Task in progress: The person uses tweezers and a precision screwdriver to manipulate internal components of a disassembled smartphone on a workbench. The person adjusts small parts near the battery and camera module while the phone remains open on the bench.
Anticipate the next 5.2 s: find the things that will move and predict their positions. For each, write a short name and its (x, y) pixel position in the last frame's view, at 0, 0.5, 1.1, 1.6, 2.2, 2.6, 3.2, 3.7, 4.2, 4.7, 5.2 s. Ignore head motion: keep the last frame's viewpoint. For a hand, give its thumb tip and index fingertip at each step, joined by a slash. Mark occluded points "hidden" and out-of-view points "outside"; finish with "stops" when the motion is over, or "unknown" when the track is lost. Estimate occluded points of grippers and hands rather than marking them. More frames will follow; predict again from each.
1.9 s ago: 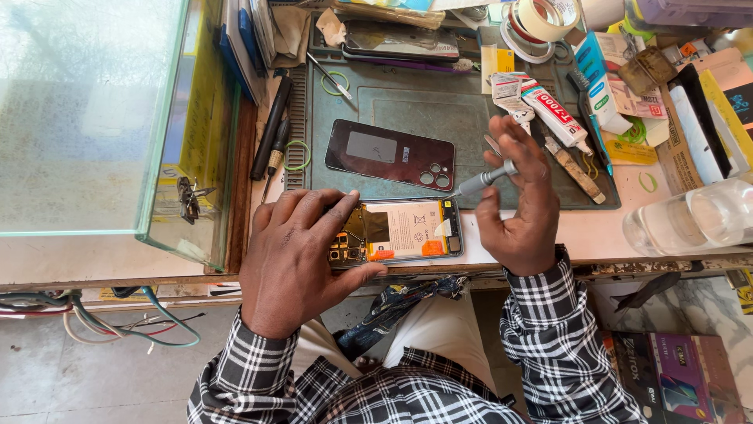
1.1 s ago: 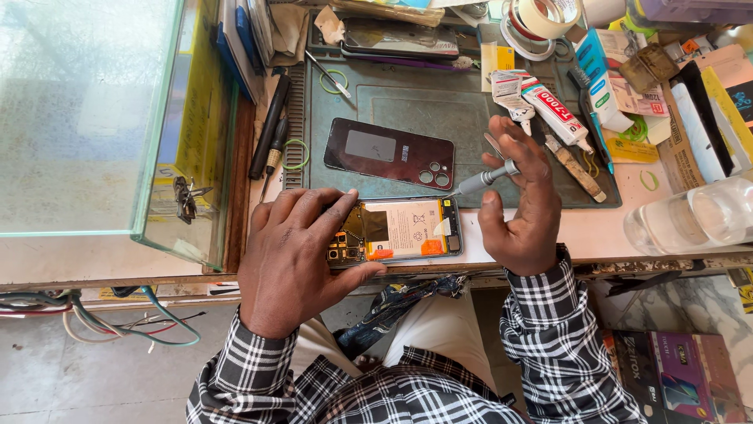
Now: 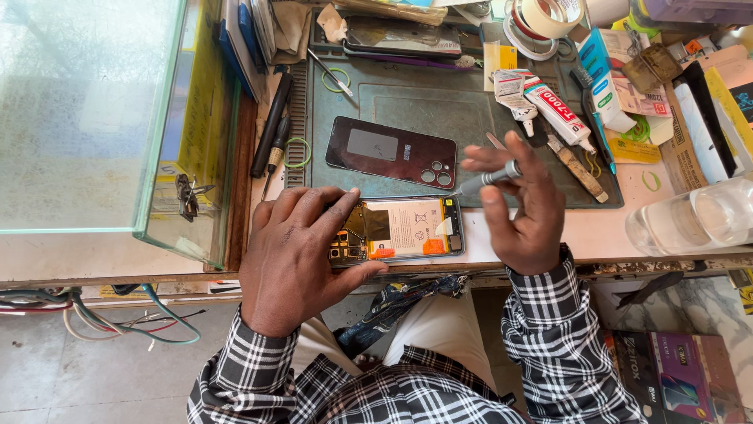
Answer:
gray precision screwdriver: (487, 179) (489, 180) (487, 180) (490, 179) (493, 182) (494, 180) (495, 194) (492, 194) (490, 194) (484, 204) (491, 205)
right hand: (484, 190)/(510, 141) (475, 190)/(504, 141) (473, 195)/(503, 143) (469, 190)/(505, 137) (468, 197)/(504, 143) (471, 193)/(508, 140) (472, 205)/(509, 151) (463, 208)/(500, 156) (472, 208)/(496, 158) (471, 220)/(498, 163) (492, 213)/(507, 160)

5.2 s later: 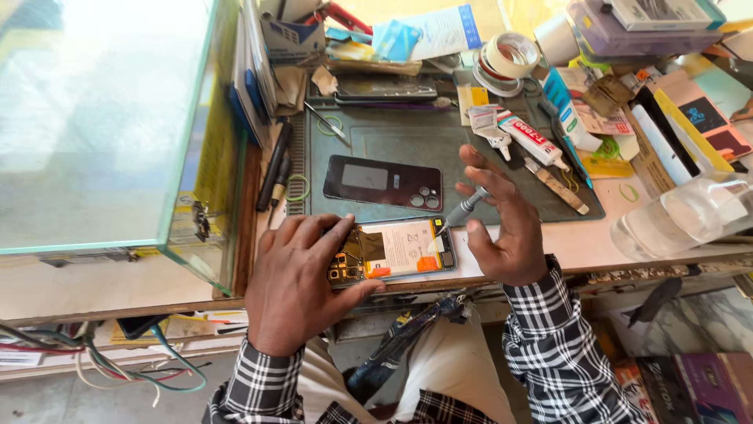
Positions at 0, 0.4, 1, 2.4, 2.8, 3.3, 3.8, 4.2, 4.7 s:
right hand: (468, 216)/(471, 166) (473, 218)/(476, 168) (471, 225)/(476, 169) (458, 228)/(476, 181) (456, 226)/(478, 173) (461, 227)/(473, 177) (446, 231)/(474, 171) stops

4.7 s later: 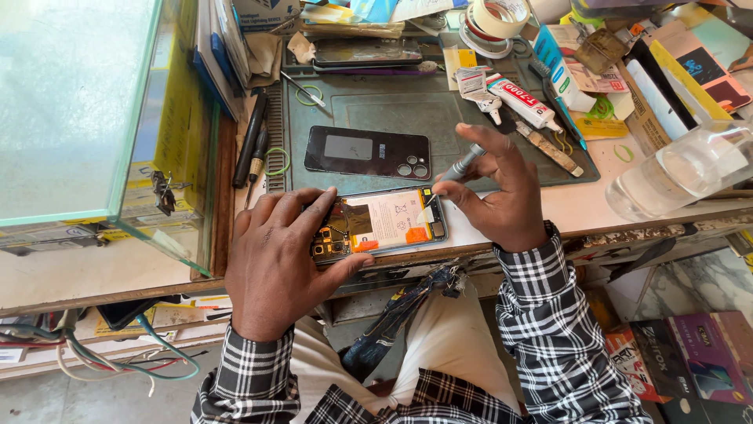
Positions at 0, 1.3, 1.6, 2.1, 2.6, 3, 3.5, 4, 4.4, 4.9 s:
gray precision screwdriver: (459, 168) (456, 171) (457, 170) (468, 169) (473, 171) (481, 162) (486, 159) (481, 166) (479, 165) (481, 171)
left hand: (369, 260)/(330, 189) (371, 260)/(331, 191) (370, 261)/(328, 185) (368, 281)/(303, 161) (367, 268)/(324, 184) (371, 265)/(329, 191) (374, 266)/(335, 193) (374, 264)/(335, 190) (373, 262)/(325, 175) (374, 264)/(328, 186)
right hand: (438, 189)/(464, 126) (441, 188)/(461, 127) (441, 186)/(465, 127) (452, 180)/(485, 123) (455, 179)/(484, 125) (466, 166)/(501, 114) (470, 166)/(502, 111) (460, 177)/(492, 119) (459, 175)/(495, 117) (461, 180)/(495, 126)

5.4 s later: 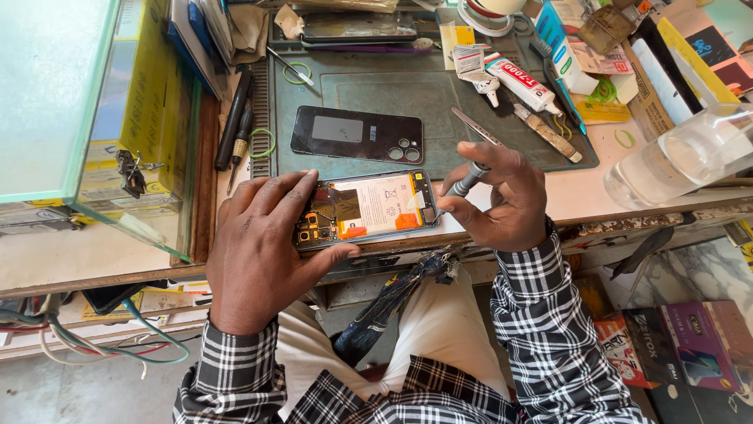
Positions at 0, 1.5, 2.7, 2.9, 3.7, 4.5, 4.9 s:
gray precision screwdriver: (462, 187) (446, 186) (447, 186) (449, 185) (453, 183) (467, 162) (461, 166)
right hand: (439, 201)/(466, 145) (455, 193)/(441, 143) (461, 189)/(447, 142) (460, 193)/(449, 144) (442, 209)/(455, 134) (457, 175)/(466, 151) (438, 184)/(460, 155)

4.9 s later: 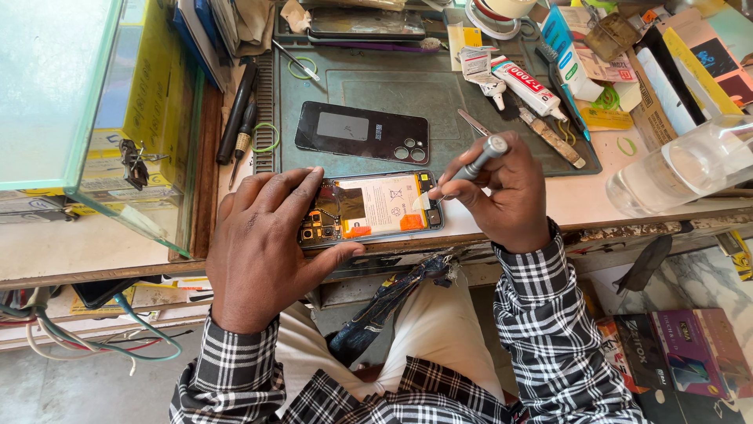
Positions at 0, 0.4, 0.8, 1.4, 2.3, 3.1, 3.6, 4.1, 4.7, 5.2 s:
gray precision screwdriver: (473, 168) (468, 177) (454, 175) (469, 173) (471, 172) stops
right hand: (450, 185)/(472, 157) (438, 196)/(459, 171) (441, 194)/(442, 157) (461, 181)/(473, 130) (463, 177)/(474, 125) (470, 178)/(476, 123) (477, 181)/(477, 124) (475, 183)/(476, 126) (457, 187)/(482, 121) (454, 188)/(508, 111)

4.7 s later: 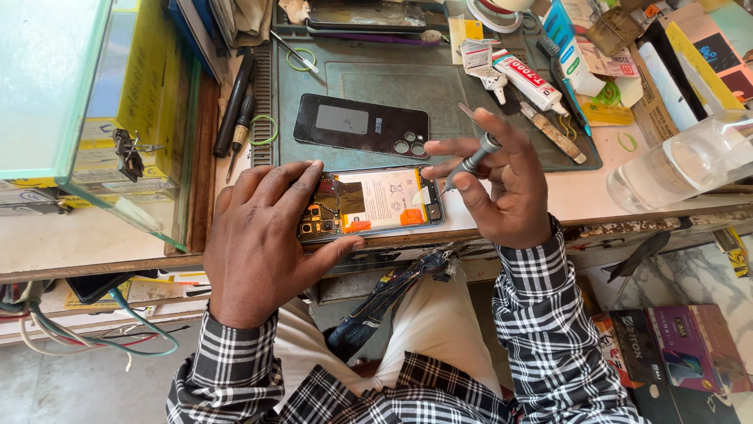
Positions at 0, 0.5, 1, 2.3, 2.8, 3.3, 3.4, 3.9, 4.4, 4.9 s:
gray precision screwdriver: (471, 163) (474, 160) (479, 163) (490, 160) (494, 159) (491, 160) (491, 158) (505, 152) (474, 156) (467, 153)
left hand: (358, 241)/(315, 162) (356, 240)/(311, 160) (357, 241)/(312, 162) (332, 229)/(330, 219) (338, 214)/(329, 216) (327, 217)/(326, 212) (325, 220)/(326, 208) (337, 217)/(323, 185) (363, 242)/(325, 159) (363, 241)/(324, 158)
right hand: (459, 181)/(485, 113) (456, 182)/(513, 103) (468, 179)/(478, 153) (483, 167)/(484, 149) (486, 167)/(481, 146) (484, 168)/(478, 147) (484, 168)/(478, 147) (488, 160)/(490, 139) (450, 172)/(471, 146) (446, 167)/(465, 137)

